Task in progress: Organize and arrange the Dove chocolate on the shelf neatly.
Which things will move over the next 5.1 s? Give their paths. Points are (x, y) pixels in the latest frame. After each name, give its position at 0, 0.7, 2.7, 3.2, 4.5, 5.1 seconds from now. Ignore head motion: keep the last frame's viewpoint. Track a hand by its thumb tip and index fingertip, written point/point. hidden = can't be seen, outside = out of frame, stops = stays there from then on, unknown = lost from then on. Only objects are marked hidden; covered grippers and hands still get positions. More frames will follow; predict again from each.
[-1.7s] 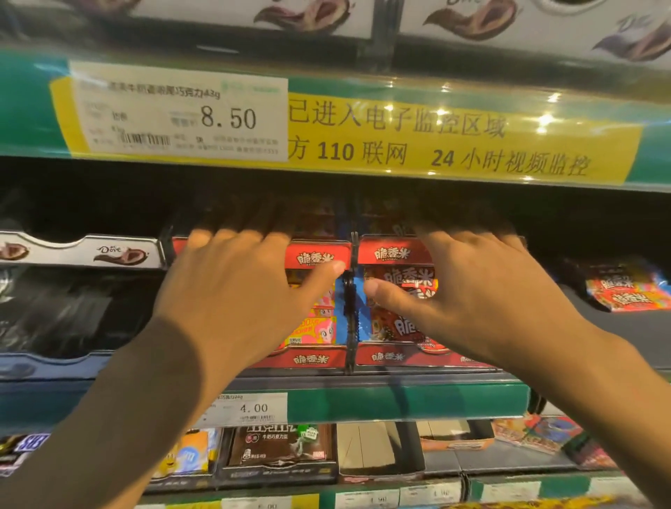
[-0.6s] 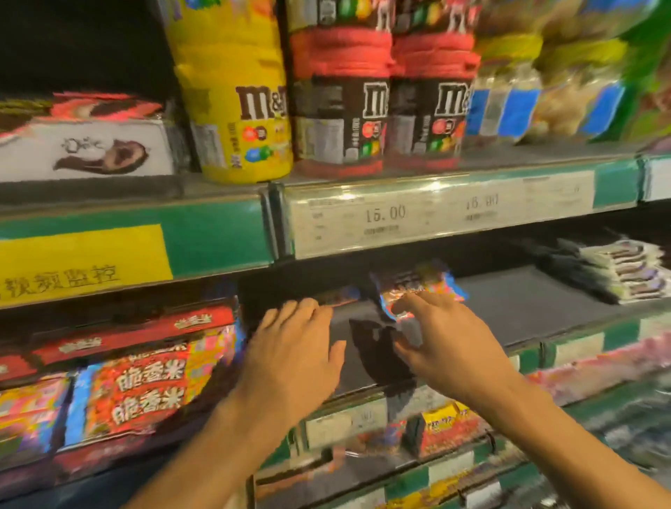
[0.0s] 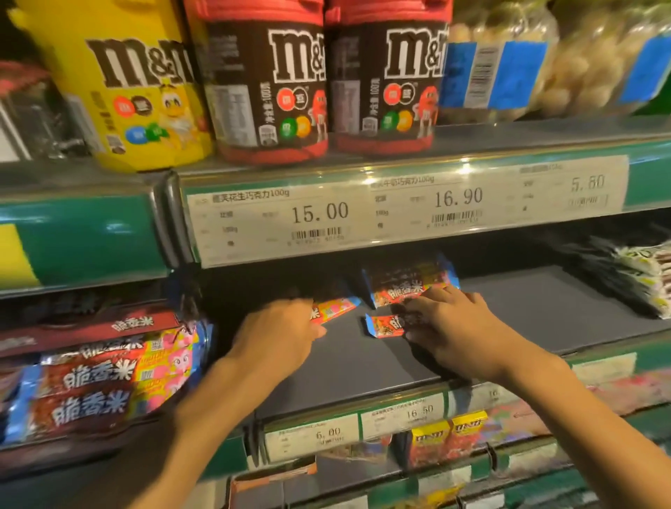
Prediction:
red and blue crispy rice chocolate bar: (320, 312) (288, 313) hidden hidden hidden hidden
red and blue crispy rice chocolate bar: (407, 324) (398, 300) hidden hidden hidden hidden
left hand: (323, 326)/(313, 309) (266, 336)/(271, 292) outside outside outside (309, 321)/(304, 307)
right hand: (405, 329)/(395, 299) (412, 336)/(405, 306) outside/(2, 269) outside/(32, 287) (90, 391)/(103, 358) (390, 324)/(402, 300)

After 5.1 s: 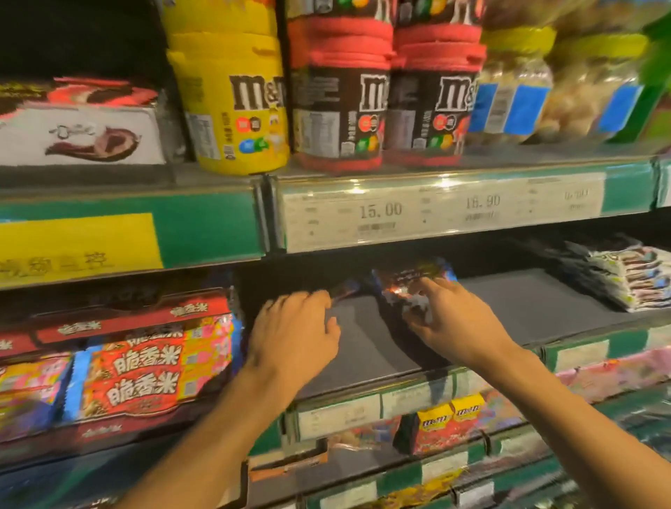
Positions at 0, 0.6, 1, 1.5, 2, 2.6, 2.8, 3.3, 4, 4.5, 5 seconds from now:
red and blue crispy rice chocolate bar: (331, 294) (336, 310) (348, 311) (200, 315) outside outside hidden hidden hidden hidden hidden
red and blue crispy rice chocolate bar: (417, 293) (417, 308) (426, 314) (306, 301) (130, 290) (92, 296) hidden hidden hidden hidden hidden
red and blue crispy rice chocolate bar: hidden hidden hidden hidden hidden (411, 281) (411, 281) (411, 281) (411, 281) (411, 281) (430, 286)
left hand: (335, 313)/(328, 301) (336, 319)/(321, 309) (325, 320)/(329, 307) (134, 361)/(155, 312) outside outside outside outside (158, 358)/(134, 311) (389, 309)/(384, 294) (406, 282)/(399, 279)
right hand: (404, 316)/(413, 295) (419, 312)/(413, 285) (432, 320)/(431, 302) (330, 328)/(324, 296) (149, 302)/(151, 268) (78, 307)/(118, 297) (46, 325)/(127, 301) (83, 345)/(120, 290) (250, 346)/(255, 315) (424, 324)/(426, 301) (434, 310)/(426, 289)

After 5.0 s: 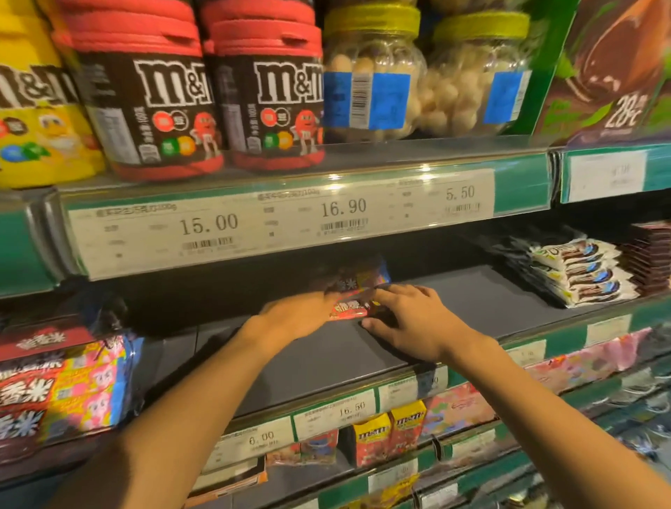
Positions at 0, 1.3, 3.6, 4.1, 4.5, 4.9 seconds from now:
red and blue crispy rice chocolate bar: (341, 281) (231, 322) hidden hidden hidden hidden
red and blue crispy rice chocolate bar: (365, 291) (321, 311) hidden hidden hidden hidden
red and blue crispy rice chocolate bar: (354, 307) (354, 307) (354, 307) (354, 307) (354, 307) (295, 326)
red and blue crispy rice chocolate bar: hidden hidden hidden (14, 395) (221, 331) (312, 302)
left hand: (339, 288)/(338, 283) (202, 340)/(214, 314) outside outside outside/(21, 397) (281, 344)/(274, 321)
right hand: (362, 317)/(360, 294) (351, 350)/(344, 312) outside outside (160, 392)/(167, 363) (340, 318)/(332, 301)

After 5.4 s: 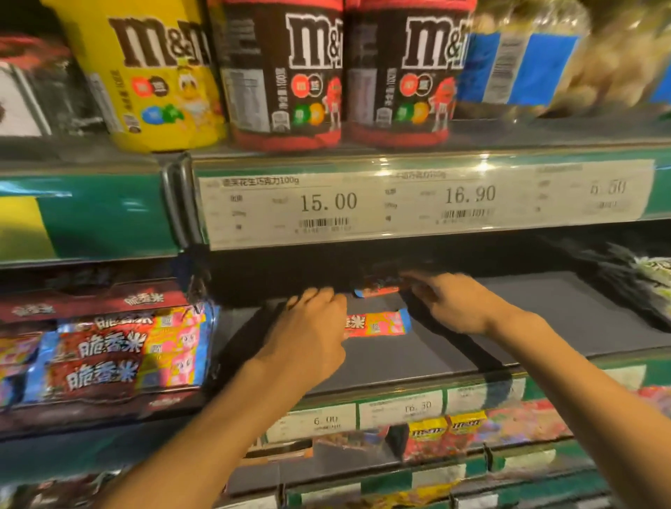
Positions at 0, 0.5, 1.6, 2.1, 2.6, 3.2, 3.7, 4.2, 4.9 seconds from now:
red and blue crispy rice chocolate bar: (363, 324) (368, 321) outside stops
red and blue crispy rice chocolate bar: (393, 288) (392, 298) (116, 339) (121, 332) stops
left hand: (341, 326)/(343, 309) (335, 333)/(340, 309) outside outside outside outside outside (307, 402)/(312, 364) (319, 401)/(311, 405)
right hand: (418, 289)/(397, 270) (422, 317)/(415, 302) (140, 375)/(137, 351) (34, 401)/(111, 323) (31, 401)/(114, 333) (94, 405)/(105, 357) (68, 427)/(97, 362) (340, 344)/(345, 325) (398, 281)/(399, 278)

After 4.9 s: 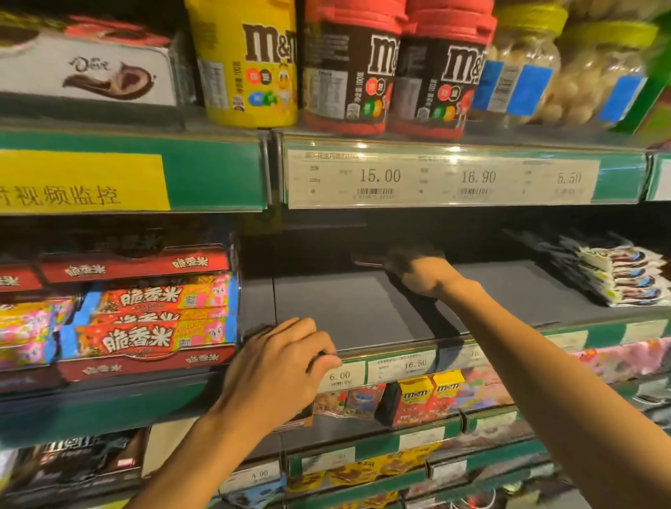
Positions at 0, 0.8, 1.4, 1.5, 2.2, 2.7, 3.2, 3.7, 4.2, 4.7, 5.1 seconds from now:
red and blue crispy rice chocolate bar: (386, 261) (284, 287) (135, 242) (135, 232) (113, 220) (115, 233) (115, 233) hidden hidden hidden hidden
left hand: (337, 357)/(329, 361) (219, 371)/(227, 358) (70, 372)/(84, 331) (70, 374)/(87, 331) (73, 375)/(91, 335) (66, 377)/(84, 335) (109, 501)/(137, 465) outside/(405, 506) outside outside outside
right hand: (393, 264)/(392, 263) (292, 311)/(300, 281) (109, 263)/(155, 224) (118, 254)/(145, 217) (66, 285)/(130, 260) (75, 283)/(112, 242) (205, 481)/(225, 431) outside outside outside outside

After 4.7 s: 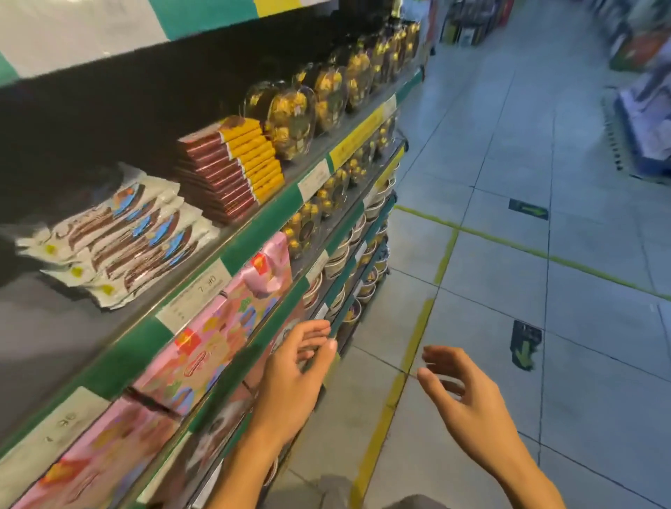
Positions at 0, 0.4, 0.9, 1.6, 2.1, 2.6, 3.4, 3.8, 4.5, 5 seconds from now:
white Dove chocolate bar: (100, 214) (100, 214) (100, 214) (58, 238) outside outside hidden hidden hidden hidden
white Dove chocolate bar: (115, 231) (115, 231) (115, 231) (115, 231) (108, 219) (80, 231) hidden hidden hidden hidden
left hand: (335, 343)/(334, 326) (297, 252)/(293, 244) (111, 205)/(76, 208) (75, 246)/(25, 237) outside outside unknown
right hand: (420, 369)/(420, 353) (360, 246)/(355, 242) (258, 201)/(245, 190) (168, 216)/(141, 189) (124, 230)/(118, 212) (110, 253)/(70, 212) unknown

